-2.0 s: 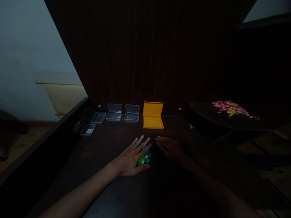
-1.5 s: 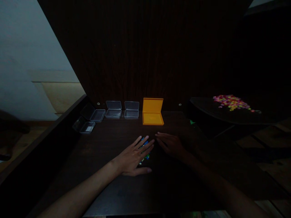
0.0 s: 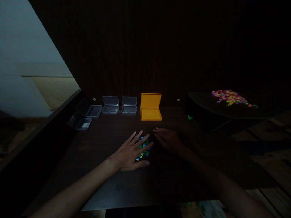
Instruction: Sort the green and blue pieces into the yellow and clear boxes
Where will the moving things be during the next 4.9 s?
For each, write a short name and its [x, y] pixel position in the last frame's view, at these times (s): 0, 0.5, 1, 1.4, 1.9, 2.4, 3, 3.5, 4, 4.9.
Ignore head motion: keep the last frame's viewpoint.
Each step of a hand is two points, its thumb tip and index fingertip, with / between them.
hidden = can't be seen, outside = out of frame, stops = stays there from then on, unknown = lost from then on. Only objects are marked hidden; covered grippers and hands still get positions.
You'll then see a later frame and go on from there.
left hand: [148, 165]/[153, 144] [135, 137]/[140, 127] [140, 150]/[143, 134] [138, 154]/[144, 135] [139, 157]/[144, 134] [137, 156]/[144, 134] [140, 153]/[144, 133] [135, 136]/[140, 128] [136, 139]/[140, 135] [130, 132]/[137, 130]
right hand: [157, 136]/[153, 134] [154, 142]/[149, 138] [152, 146]/[146, 143] [152, 145]/[147, 143] [151, 146]/[147, 144] [152, 148]/[149, 148] [151, 149]/[147, 145] [151, 147]/[148, 145] [151, 146]/[148, 145] [165, 118]/[162, 117]

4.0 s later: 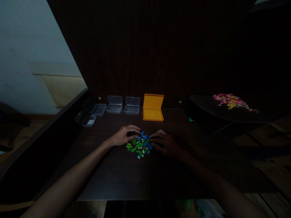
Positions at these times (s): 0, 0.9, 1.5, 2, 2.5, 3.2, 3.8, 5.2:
yellow hinged box: [153, 108] [153, 108] [153, 108] [153, 109] [151, 113] [150, 116] stops
left hand: [138, 137]/[142, 134] [132, 130]/[139, 129] [138, 123]/[142, 119] [139, 121]/[145, 119] [136, 120]/[142, 123] [136, 124]/[141, 129] [136, 127]/[140, 131] [136, 125]/[140, 125]
right hand: [152, 145]/[149, 144] [167, 118]/[164, 118] [162, 104]/[161, 106] [161, 106]/[159, 107] [161, 109]/[158, 110] [160, 112]/[157, 114] [160, 114]/[158, 116] [162, 113]/[160, 114]

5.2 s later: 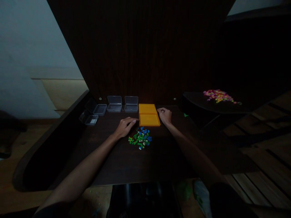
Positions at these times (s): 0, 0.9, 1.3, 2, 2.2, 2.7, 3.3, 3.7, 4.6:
left hand: [136, 121]/[140, 122] [135, 130]/[137, 132] [134, 130]/[137, 132] [137, 132]/[138, 133] [137, 131]/[138, 133] [137, 129]/[139, 131] [135, 132]/[137, 133] stops
right hand: [159, 110]/[158, 111] [152, 136]/[149, 136] [152, 137]/[149, 137] [152, 137]/[149, 137] [151, 136]/[149, 137] [151, 137]/[149, 137] [152, 137]/[150, 137] [151, 136]/[150, 137] [153, 137]/[152, 136]

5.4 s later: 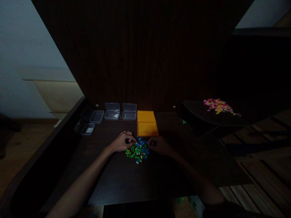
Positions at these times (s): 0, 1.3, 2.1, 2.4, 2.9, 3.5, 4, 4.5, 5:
left hand: [134, 143]/[136, 143] [134, 139]/[138, 138] [136, 141]/[140, 138] [134, 141]/[139, 140] [132, 144]/[136, 145] stops
right hand: [149, 147]/[148, 146] [146, 149]/[148, 147] [147, 129]/[149, 130] [144, 126]/[145, 127] [144, 137]/[141, 137] [143, 144]/[139, 141] [144, 143]/[139, 139] [144, 142]/[140, 139] [143, 143]/[139, 141]

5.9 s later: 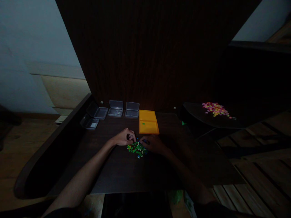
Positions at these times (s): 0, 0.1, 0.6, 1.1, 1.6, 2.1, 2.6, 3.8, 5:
small green piece: hidden hidden hidden hidden hidden hidden [149, 131] [147, 125] [146, 123]
left hand: [132, 142]/[135, 143] [131, 143]/[135, 144] [131, 144]/[135, 145] [132, 145]/[135, 145] [131, 146]/[136, 146] [132, 147]/[136, 146] [135, 148]/[135, 146] [137, 148]/[135, 145] [138, 134]/[136, 135]
right hand: [141, 143]/[139, 143] [140, 143]/[137, 142] [139, 144]/[137, 143] [141, 144]/[138, 143] [141, 145]/[138, 144] [141, 146]/[139, 145] [148, 131]/[149, 131] [149, 125]/[147, 125] [138, 136]/[137, 134]

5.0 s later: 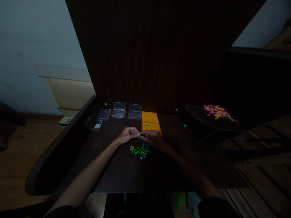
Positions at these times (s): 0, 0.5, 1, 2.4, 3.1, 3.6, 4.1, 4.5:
small green piece: [140, 134] [148, 128] [153, 126] stops
left hand: [141, 135]/[139, 136] [138, 140]/[138, 138] [130, 148]/[132, 147] [129, 148]/[131, 148] stops
right hand: [141, 137]/[139, 135] [148, 130]/[147, 129] [154, 127]/[153, 126] [143, 157]/[142, 155] stops

